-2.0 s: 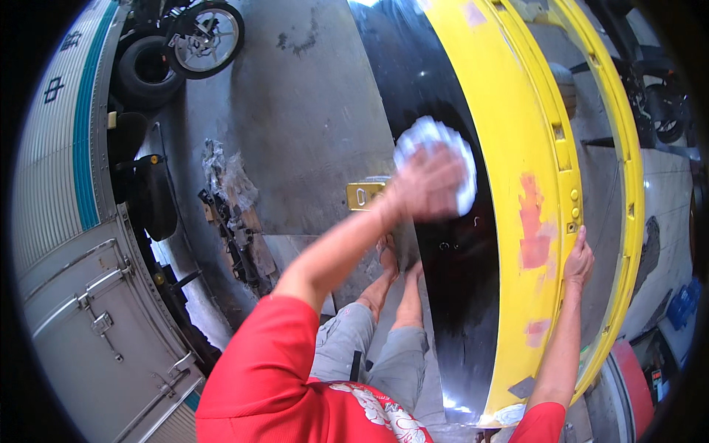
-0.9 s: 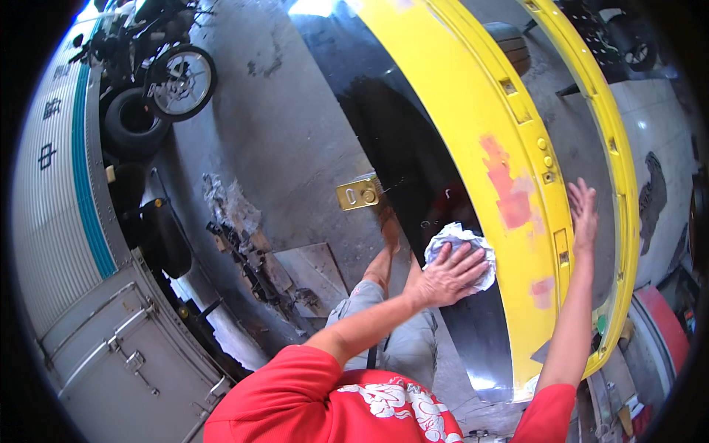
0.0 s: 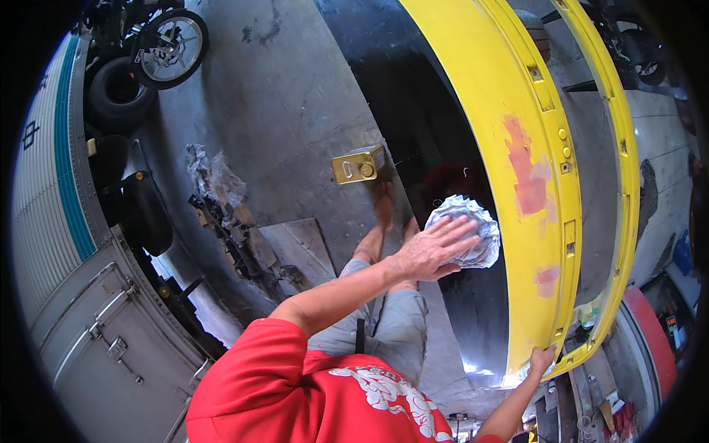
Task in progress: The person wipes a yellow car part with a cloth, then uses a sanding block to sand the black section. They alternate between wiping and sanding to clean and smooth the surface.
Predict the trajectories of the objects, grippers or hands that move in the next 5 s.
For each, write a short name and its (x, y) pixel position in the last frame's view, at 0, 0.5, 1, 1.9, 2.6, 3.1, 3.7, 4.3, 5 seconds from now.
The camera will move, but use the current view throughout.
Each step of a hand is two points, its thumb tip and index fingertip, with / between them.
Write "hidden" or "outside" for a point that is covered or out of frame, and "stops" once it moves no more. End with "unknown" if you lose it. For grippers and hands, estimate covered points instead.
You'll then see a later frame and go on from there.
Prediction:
crumpled white cloth: (463, 233) (461, 231) (461, 231) (461, 231) (458, 231) (367, 56) (416, 195) (438, 180) (333, 8)
flat gray square sanding block: (508, 282) (470, 226) (389, 173) (422, 137) (331, 200) (335, 181) (299, 148) (322, 109) (266, 130)
left hand: (457, 267)/(477, 236) (466, 247)/(472, 225) (396, 168)/(392, 162) (422, 143)/(419, 131) (332, 204)/(330, 200) (343, 184)/(342, 181) (309, 152)/(313, 152) (329, 119)/(333, 118) (275, 138)/(279, 136)
right hand: (537, 352)/(556, 343) (478, 284)/(482, 259) (550, 122)/(575, 117) (548, 121)/(574, 125) (426, 270)/(451, 232) (367, 84)/(354, 61) (346, 69)/(348, 37) (427, 216)/(457, 184) (339, 31)/(330, 13)

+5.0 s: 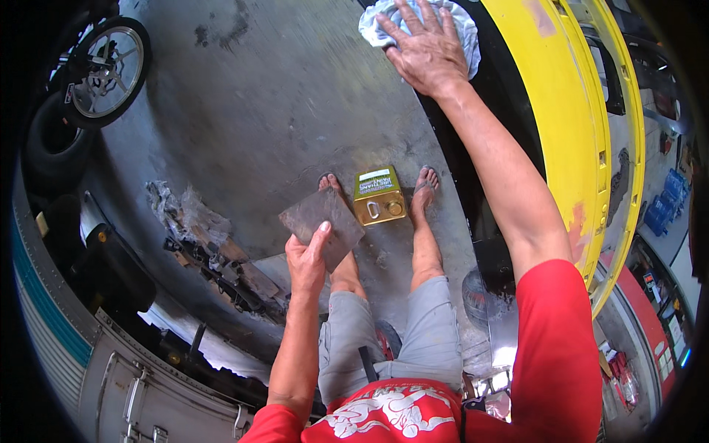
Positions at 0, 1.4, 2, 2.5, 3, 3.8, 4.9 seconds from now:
crumpled white cloth: (421, 33) (517, 247) (517, 247) (518, 247) (518, 247) (501, 216) (396, 16)
flat gray square sanding block: (321, 226) (446, 149) (471, 108) (426, 78) (472, 88) (357, 209) (355, 168)
left hand: (324, 224)/(323, 216) (457, 137)/(446, 132) (478, 103)/(466, 99) (444, 69)/(435, 66) (480, 93)/(470, 84) (362, 205)/(356, 195) (367, 167)/(361, 166)
right hand: (398, 58)/(388, 27) (493, 261)/(493, 242) (490, 261)/(491, 241) (491, 261)/(493, 241) (490, 262)/(492, 241) (480, 236)/(469, 212) (385, 41)/(365, 19)

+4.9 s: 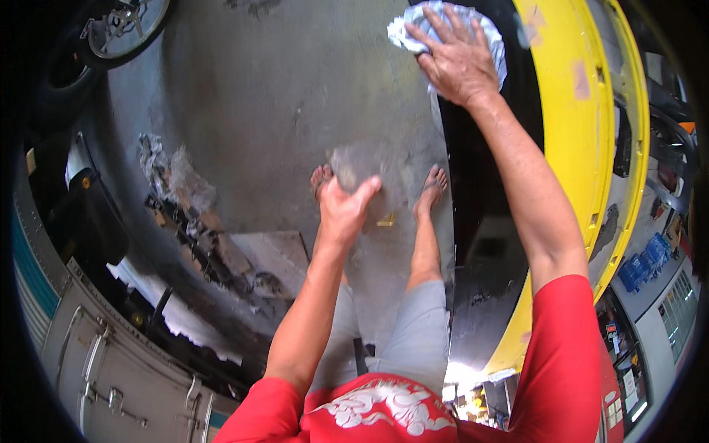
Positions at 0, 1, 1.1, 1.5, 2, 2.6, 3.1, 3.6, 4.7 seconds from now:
crumpled white cloth: (449, 42) (499, 268) (498, 268) (499, 268) (496, 268) (497, 268) (458, 61) (474, 186) (491, 269)
flat gray square sanding block: (363, 177) (434, 157) (435, 160) (458, 132) (461, 131) (474, 148) (350, 180) (354, 218) (442, 108)
left hand: (376, 180)/(369, 175) (441, 147)/(429, 142) (438, 145)/(432, 142) (461, 128)/(449, 127) (467, 124)/(461, 125) (481, 143)/(471, 139) (356, 175)/(351, 169) (358, 221)/(355, 209) (446, 103)/(436, 93)
right hand: (426, 59)/(413, 31) (478, 282)/(476, 262) (479, 282)/(477, 262) (477, 280)/(477, 261) (476, 280)/(475, 260) (474, 281)/(476, 261) (431, 68)/(420, 40) (467, 215)/(452, 193) (472, 279)/(469, 262)

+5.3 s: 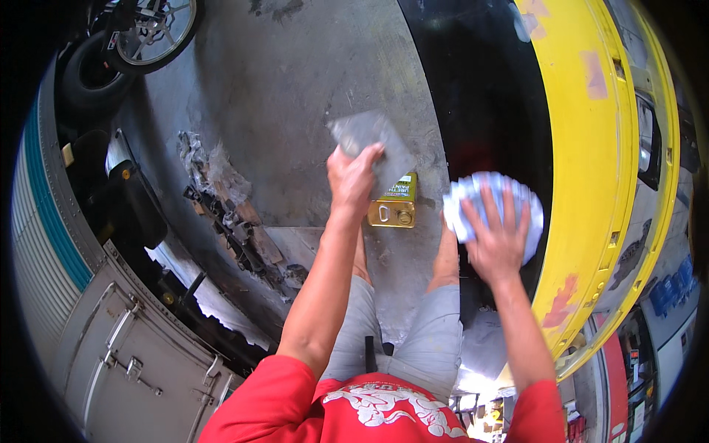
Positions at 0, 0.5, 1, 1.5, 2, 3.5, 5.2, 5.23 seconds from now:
crumpled white cloth: (494, 214) (465, 254) (515, 53) (509, 287) (506, 288) (524, 255) (503, 293) (504, 294)
flat gray square sanding block: (372, 151) (340, 196) (352, 213) (454, 144) (514, 104) (361, 238) (538, 184) (541, 182)
left hand: (378, 144)/(374, 138) (343, 195)/(344, 188) (358, 213)/(356, 205) (464, 134)/(452, 130) (525, 105)/(517, 86) (367, 240)/(364, 230) (534, 185)/(536, 167) (536, 186)/(539, 168)
right hand: (472, 230)/(466, 203) (446, 272)/(440, 247) (480, 42)/(489, 14) (481, 290)/(504, 274) (479, 288)/(501, 269) (503, 252)/(524, 230) (480, 294)/(495, 277) (480, 294)/(495, 277)

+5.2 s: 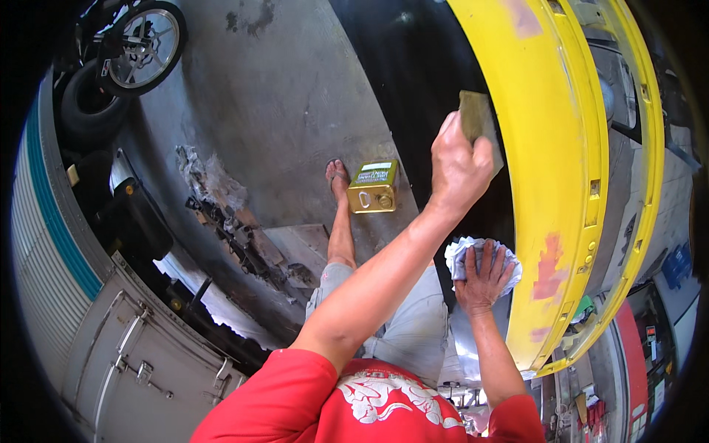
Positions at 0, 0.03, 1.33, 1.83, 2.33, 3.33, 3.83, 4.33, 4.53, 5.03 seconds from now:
crumpled white cloth: (483, 264) (484, 264) (494, 231) (422, 134) (447, 152) (432, 195) (471, 283) (482, 283) (483, 339) (486, 330)
flat gray square sanding block: (481, 134) (483, 131) (321, 221) (310, 198) (299, 215) (304, 242) (292, 231) (337, 241) (369, 274) (390, 292)
left hand: (475, 135)/(476, 117) (477, 135)/(479, 117) (324, 222)/(324, 212) (314, 200)/(314, 190) (305, 218)/(304, 205) (308, 247)/(310, 238) (295, 235)/(296, 227) (340, 247)/(343, 235) (370, 278)/(373, 270) (390, 299)/(386, 290)
right hand: (460, 268)/(470, 246) (460, 268)/(470, 246) (468, 226)/(492, 197) (398, 154)/(401, 124) (412, 150)/(446, 125) (400, 182)/(436, 170) (463, 252)/(497, 263) (464, 271)/(494, 267) (481, 329)/(499, 336) (488, 321)/(506, 329)

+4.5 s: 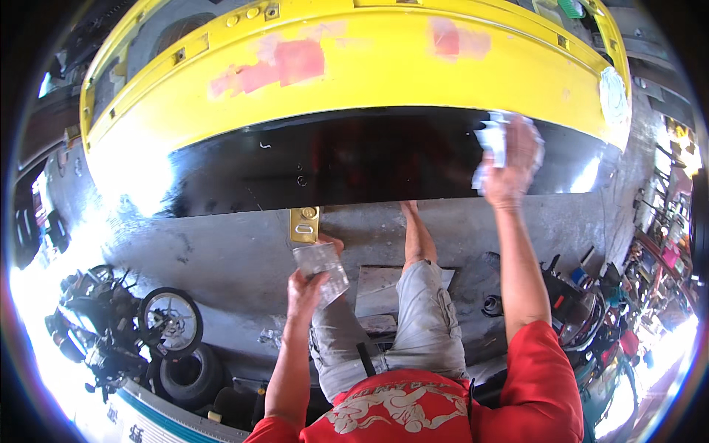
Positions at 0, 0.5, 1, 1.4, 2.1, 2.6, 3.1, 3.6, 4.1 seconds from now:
crumpled white cloth: (507, 153) (472, 147) (185, 174) (135, 200) (129, 203) (140, 206) (183, 180) (197, 172) hidden
flat gray square sanding block: (321, 272) (351, 262) (237, 285) (218, 285) (212, 268) (174, 260) (150, 229) (144, 230) (145, 225)
left hand: (325, 274)/(323, 265) (356, 267)/(351, 264) (238, 290)/(240, 282) (217, 287)/(220, 283) (209, 268)/(215, 264) (170, 257)/(173, 253) (146, 231)/(151, 228) (140, 230)/(142, 227) (141, 227)/(144, 224)
right hand: (491, 151)/(508, 124) (453, 141)/(483, 109) (194, 185)/(166, 161) (148, 211)/(133, 211) (139, 211)/(130, 215) (151, 213)/(145, 221) (200, 191)/(186, 199) (214, 188)/(199, 194) unknown

